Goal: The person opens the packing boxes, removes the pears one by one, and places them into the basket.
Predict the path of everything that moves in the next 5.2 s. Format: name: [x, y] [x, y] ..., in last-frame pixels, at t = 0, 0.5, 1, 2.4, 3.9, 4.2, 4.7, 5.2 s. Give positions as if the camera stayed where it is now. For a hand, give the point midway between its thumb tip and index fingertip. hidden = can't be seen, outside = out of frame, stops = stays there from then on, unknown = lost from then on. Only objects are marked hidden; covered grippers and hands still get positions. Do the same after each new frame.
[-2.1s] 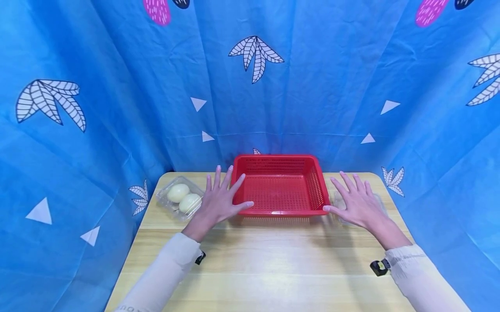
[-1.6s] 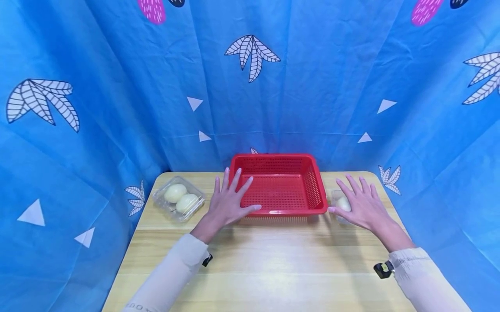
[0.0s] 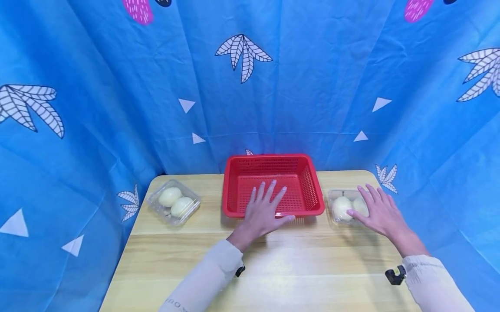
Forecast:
clear plastic box with two pears: [352, 207] [352, 207] [352, 207] [354, 206] [355, 207] [358, 211] [360, 218] [358, 222]
left hand: [287, 203] [297, 203] [308, 204] [330, 214] [330, 223] [332, 230] [334, 236] [330, 237]
right hand: [353, 200] [364, 200] [373, 200] [382, 208] [379, 214] [383, 218] [387, 225] [386, 229]

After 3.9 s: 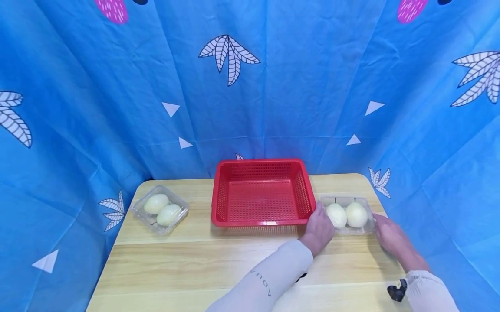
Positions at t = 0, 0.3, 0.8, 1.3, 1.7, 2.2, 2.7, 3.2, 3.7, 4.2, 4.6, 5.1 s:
clear plastic box with two pears: [347, 215] [349, 219] [352, 225] [349, 230] [349, 233] [345, 236] [339, 237] [335, 239] [333, 245] [327, 249] [319, 251] [308, 252]
left hand: [323, 229] [324, 237] [326, 243] [322, 244] [318, 240] [315, 239] [307, 239] [302, 243] [300, 246] [294, 251] [285, 255] [274, 257]
right hand: [372, 219] [376, 224] [380, 231] [378, 236] [376, 236] [374, 242] [367, 243] [362, 246] [361, 252] [356, 257] [348, 259] [336, 258]

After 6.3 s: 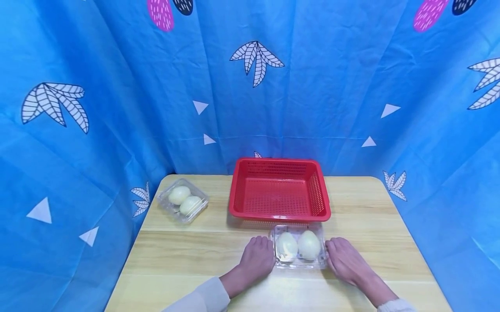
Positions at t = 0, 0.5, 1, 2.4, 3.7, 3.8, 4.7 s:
clear plastic box with two pears: [298, 246] [290, 245] [281, 246] [276, 245] stops
left hand: [267, 253] [259, 253] [250, 253] [247, 249] [248, 246] stops
right hand: [325, 251] [317, 251] [307, 252] [303, 251] stops

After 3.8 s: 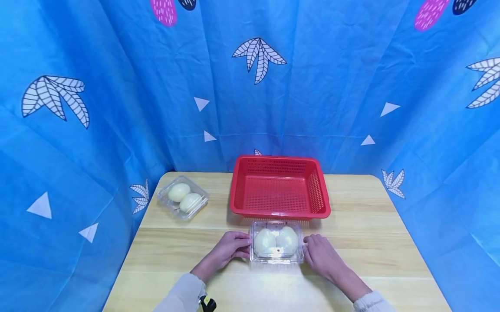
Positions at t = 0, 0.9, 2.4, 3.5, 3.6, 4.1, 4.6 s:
left hand: [248, 243] [248, 242] [245, 247] [240, 254] stops
right hand: [302, 245] [302, 246] [300, 256] [295, 254] [295, 255] [294, 257] [282, 262]

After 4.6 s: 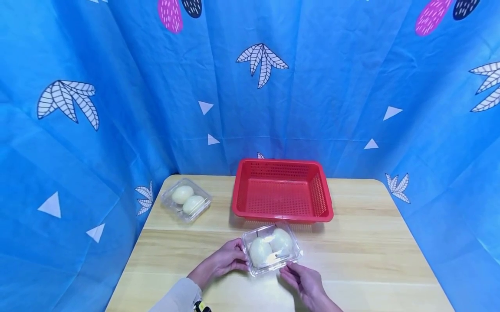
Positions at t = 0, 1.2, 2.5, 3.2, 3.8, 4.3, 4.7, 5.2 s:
right hand: [284, 264] [275, 270] [262, 273] [260, 273] [256, 276] [257, 274] [264, 273] [271, 272]

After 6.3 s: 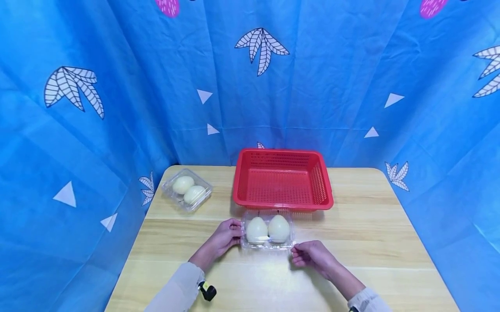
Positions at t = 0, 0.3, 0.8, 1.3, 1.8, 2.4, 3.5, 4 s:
left hand: [241, 230] [240, 229] [240, 229] [240, 227] [240, 227] [237, 231] [241, 244] [252, 246]
right hand: [290, 251] [293, 245] [292, 238] [291, 233] [289, 233] stops

